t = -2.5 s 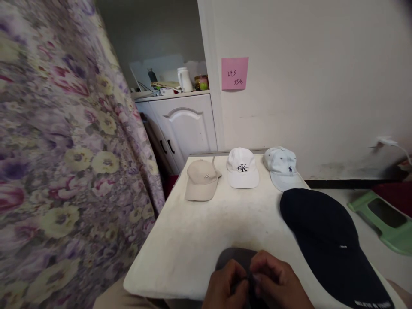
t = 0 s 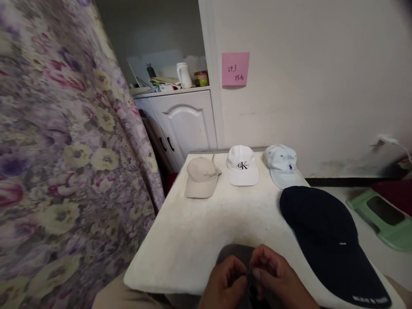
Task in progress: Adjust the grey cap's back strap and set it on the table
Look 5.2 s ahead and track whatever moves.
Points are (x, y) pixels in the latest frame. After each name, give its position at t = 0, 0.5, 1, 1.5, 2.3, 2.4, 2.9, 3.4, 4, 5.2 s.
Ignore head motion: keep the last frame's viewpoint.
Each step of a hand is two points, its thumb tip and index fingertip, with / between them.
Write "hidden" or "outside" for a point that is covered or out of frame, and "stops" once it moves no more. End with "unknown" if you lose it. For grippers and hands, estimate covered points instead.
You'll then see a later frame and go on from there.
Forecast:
left hand: (247, 281)/(245, 281) (245, 279)/(245, 283) (246, 280)/(246, 286) (247, 285)/(249, 292) (250, 286)/(250, 291) (249, 284)/(248, 289) (251, 286)/(248, 292) (254, 288)/(252, 293) (248, 287)/(236, 279) (241, 285)/(234, 287)
right hand: (251, 272)/(254, 270) (252, 273)/(254, 275) (254, 279)/(253, 282) (259, 285)/(256, 284) (256, 278)/(258, 277) (255, 275)/(256, 276) (254, 285)/(259, 285) (258, 292)/(260, 285) (252, 303)/(244, 286) (254, 301)/(246, 287)

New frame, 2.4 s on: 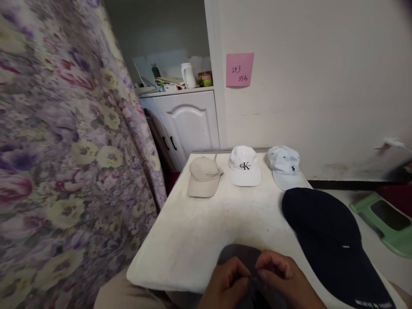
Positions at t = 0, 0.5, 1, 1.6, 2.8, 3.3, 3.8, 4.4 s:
left hand: (250, 283)/(249, 288) (253, 285)/(249, 291) (256, 287)/(253, 292) (250, 286)/(238, 278) (242, 283)/(236, 285) (235, 293)/(235, 289) (237, 275)/(237, 283) (248, 296)/(248, 302)
right hand: (256, 274)/(258, 275) (255, 284)/(260, 284) (259, 291)/(261, 284) (253, 302)/(245, 284) (255, 300)/(247, 286) (254, 300)/(249, 287) (257, 298)/(249, 282) (256, 296)/(261, 303)

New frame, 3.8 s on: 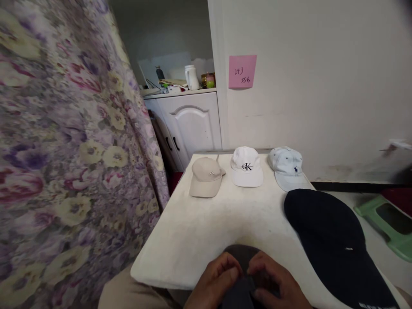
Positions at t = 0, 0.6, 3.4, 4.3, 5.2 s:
grey baseball cap: (244, 279) (246, 277) (245, 211) (243, 212) (240, 209)
left hand: (239, 273)/(240, 282) (250, 294)/(250, 300) (225, 194)/(236, 195) (220, 203)/(225, 203) (218, 201)/(223, 198)
right hand: (260, 297)/(251, 281) (258, 295)/(263, 302) unknown

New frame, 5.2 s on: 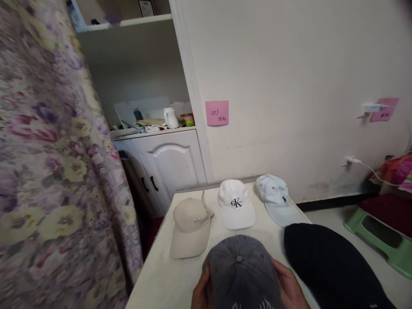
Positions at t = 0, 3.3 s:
grey baseball cap: (242, 274) (255, 269)
left hand: (213, 266)/(219, 260) (228, 260)/(227, 252)
right hand: (267, 273)/(261, 256) (282, 276)/(277, 260)

